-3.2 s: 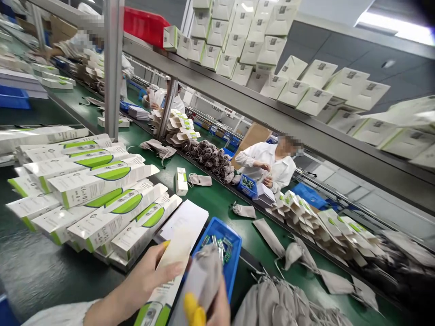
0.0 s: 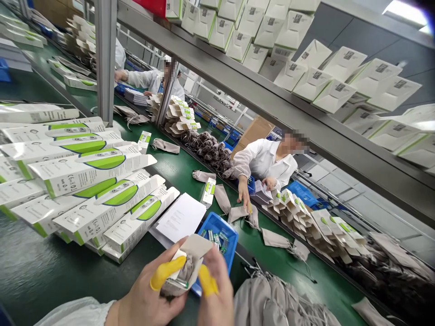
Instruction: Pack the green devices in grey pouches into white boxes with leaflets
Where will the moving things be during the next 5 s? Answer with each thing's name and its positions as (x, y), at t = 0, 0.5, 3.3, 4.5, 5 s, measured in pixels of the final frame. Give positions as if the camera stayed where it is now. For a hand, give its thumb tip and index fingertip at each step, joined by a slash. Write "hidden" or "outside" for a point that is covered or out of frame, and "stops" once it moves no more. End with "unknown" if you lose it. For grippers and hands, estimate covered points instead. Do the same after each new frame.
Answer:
white and green box: (181, 270) (179, 269) (189, 178) stops
left hand: (180, 279)/(182, 243) (185, 278)/(186, 236) (165, 265)/(196, 226) unknown
right hand: (205, 266)/(208, 248) (174, 300)/(182, 257) unknown

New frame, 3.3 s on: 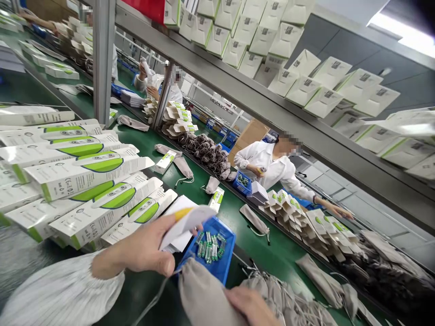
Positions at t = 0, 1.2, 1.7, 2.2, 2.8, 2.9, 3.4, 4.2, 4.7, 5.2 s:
white and green box: hidden hidden (119, 198) (159, 263) (160, 273) (164, 269) (163, 261) (152, 260) (163, 270) (172, 272)
grey drawstring pouch: hidden hidden hidden hidden (245, 245) (244, 235) (189, 250) (154, 259) (165, 266) (176, 266)
white leaflet: (187, 225) hidden hidden hidden (202, 263) (206, 250) (173, 257) hidden hidden hidden
green battery pack: hidden hidden hidden hidden hidden hidden hidden (218, 244) (210, 243) (167, 282)

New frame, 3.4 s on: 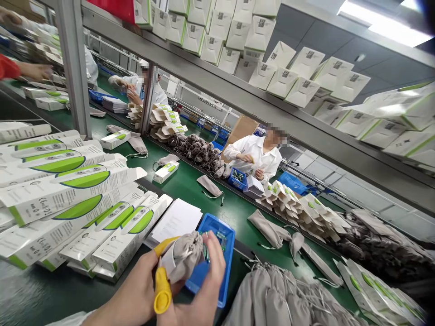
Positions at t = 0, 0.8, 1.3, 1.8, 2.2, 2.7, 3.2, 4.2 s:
white and green box: (163, 267) (152, 265) (165, 270) (174, 274) (172, 267) (174, 263) (177, 255) (171, 168)
grey drawstring pouch: (186, 254) (151, 267) (164, 272) (176, 271) (177, 267) hidden hidden hidden
grey drawstring pouch: (265, 228) (265, 228) (265, 228) (265, 228) (265, 228) (265, 228) (265, 228) (207, 188)
green battery pack: hidden (217, 242) (210, 241) (166, 289) (170, 281) hidden hidden hidden
left hand: (185, 284)/(192, 247) (161, 277)/(161, 251) (171, 287)/(173, 251) (175, 295)/(169, 251) (173, 279)/(172, 248) (176, 273)/(175, 235) (186, 270)/(191, 246) (185, 222)/(186, 232)
right hand: (172, 270)/(201, 241) (221, 245)/(214, 240) (216, 250)/(213, 243) (179, 273)/(179, 285) (190, 269)/(199, 245) (172, 283)/(176, 249) (180, 283)/(178, 246) (207, 182)/(210, 182)

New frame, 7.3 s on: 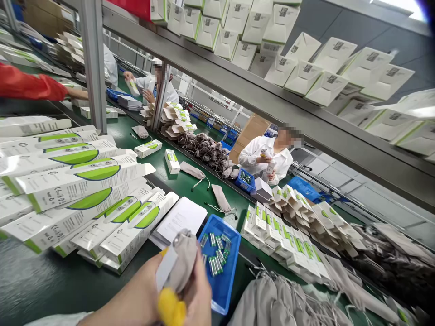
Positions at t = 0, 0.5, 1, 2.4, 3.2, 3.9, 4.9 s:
white and green box: (138, 223) (135, 224) (156, 262) (162, 261) (161, 266) (181, 272) (176, 291)
grey drawstring pouch: (182, 261) (216, 257) (202, 251) (169, 258) (160, 262) (182, 268) hidden
white leaflet: (167, 267) (188, 265) (176, 266) (155, 266) hidden hidden hidden
green battery pack: hidden hidden hidden hidden (222, 243) (208, 257) hidden
left hand: (188, 301)/(193, 266) (166, 189)/(166, 194) (163, 274)/(174, 225) (180, 282)/(195, 254) (174, 271)/(172, 251) (185, 285)/(183, 246) (182, 300)/(179, 248)
right hand: (176, 278)/(195, 246) (203, 249)/(218, 238) (189, 252)/(206, 229) (179, 280)/(181, 238) (226, 242)/(222, 236) (217, 264)/(211, 250) (176, 301)/(177, 267)

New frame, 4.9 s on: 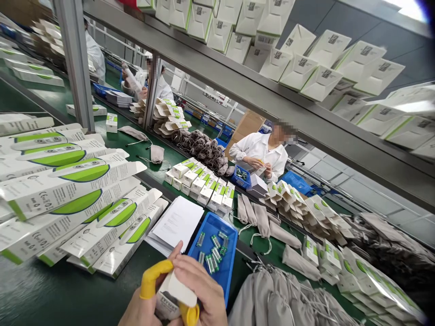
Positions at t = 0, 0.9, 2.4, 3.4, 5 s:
white and green box: (174, 292) (189, 277) (241, 215) (180, 179) (180, 179)
grey drawstring pouch: hidden (271, 223) (255, 210) (230, 238) (205, 278)
white leaflet: (178, 223) (178, 223) (184, 218) (219, 294) hidden
left hand: (181, 299)/(177, 247) (192, 288)/(199, 256) (195, 225)/(188, 218) (198, 272)/(201, 283) unknown
right hand: (175, 304)/(175, 269) (189, 292)/(194, 260) (250, 208)/(253, 209) (247, 241)/(244, 223) (209, 273)/(222, 247)

